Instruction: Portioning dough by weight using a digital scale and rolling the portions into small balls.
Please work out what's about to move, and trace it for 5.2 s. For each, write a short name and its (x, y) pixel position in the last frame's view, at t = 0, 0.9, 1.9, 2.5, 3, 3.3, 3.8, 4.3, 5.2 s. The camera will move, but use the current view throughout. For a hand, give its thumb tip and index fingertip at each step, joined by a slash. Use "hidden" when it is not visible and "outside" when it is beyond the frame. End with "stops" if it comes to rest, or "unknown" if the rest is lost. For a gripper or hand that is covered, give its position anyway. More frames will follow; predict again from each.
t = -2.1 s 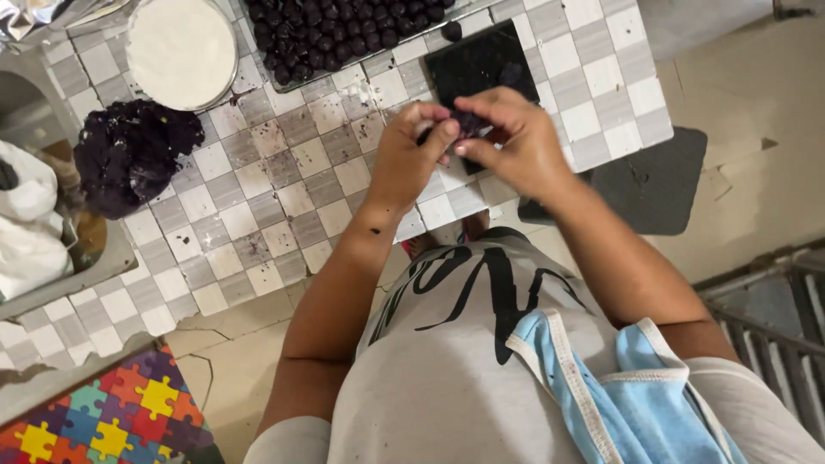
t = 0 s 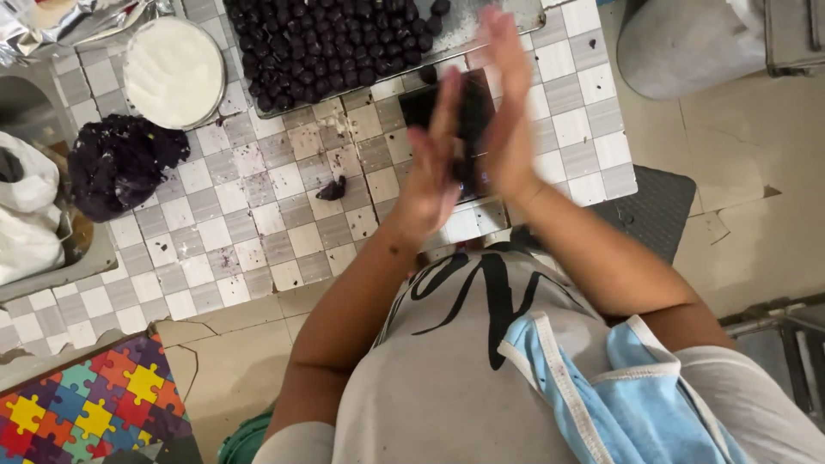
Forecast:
small purple dough ball: hidden (414, 156) (470, 118) (470, 118) (470, 118) (452, 135) (422, 164) (394, 193) (469, 2)
purple dough scrap: (333, 189) (357, 184) (378, 208) (365, 189) (413, 178) (361, 167) (349, 181) (352, 180) (356, 180)
left hand: (404, 138)/(443, 70) (370, 185)/(364, 180) (374, 200)/(379, 198) (361, 189)/(352, 184) (428, 178)/(422, 152) (380, 164)/(372, 152) (364, 178)/(363, 173) (360, 160)/(389, 138) (380, 166)/(364, 137)
right hand: (502, 76)/(482, 50) (398, 174)/(392, 150) (381, 216)/(374, 203) (460, 130)/(455, 121) (426, 166)/(407, 156) (487, 92)/(473, 105) (440, 135)/(434, 104) (384, 251)/(336, 205) (455, 107)/(474, 39)

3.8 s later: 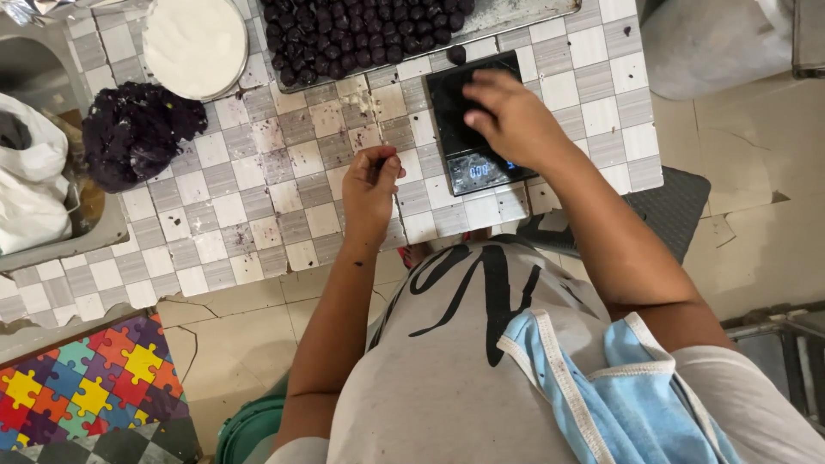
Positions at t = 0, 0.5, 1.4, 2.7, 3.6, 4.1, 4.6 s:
small purple dough ball: (457, 147) (426, 176) outside hidden hidden hidden hidden
purple dough scrap: (379, 162) (383, 162) (390, 160) (395, 169) (446, 132) (414, 138) (401, 150)
small purple dough portion: hidden (493, 110) (493, 110) (493, 110) (467, 121) (488, 95) (482, 100)
left hand: (394, 161)/(394, 155) (396, 138)/(423, 120) (417, 146)/(399, 117) (394, 174)/(390, 165) (457, 137)/(449, 130) (423, 138)/(420, 125) (417, 151)/(414, 143)
right hand: (475, 119)/(469, 87) (427, 229)/(375, 182) (490, 91)/(516, 21) (546, 123)/(554, 90) (456, 139)/(454, 115) (501, 96)/(494, 82) (522, 98)/(519, 77)

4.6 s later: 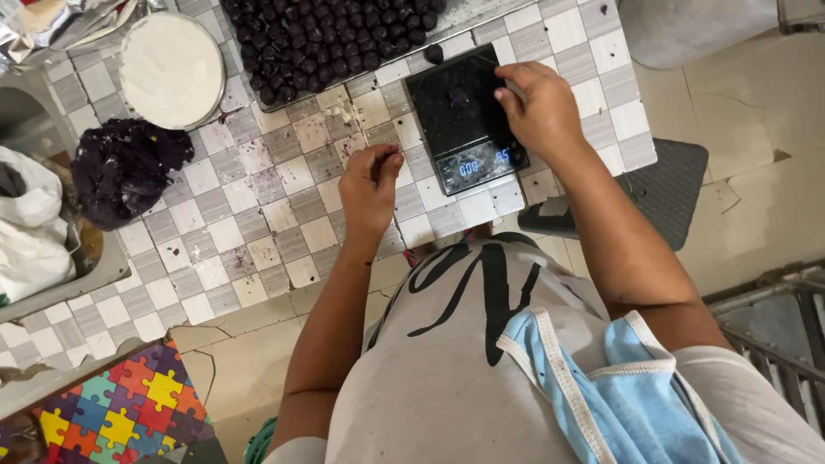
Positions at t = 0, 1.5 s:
small purple dough portion: (459, 98) (483, 135)
left hand: (399, 158)/(396, 149) (426, 80)/(495, 30)
right hand: (499, 92)/(494, 71) (520, 104)/(470, 63)

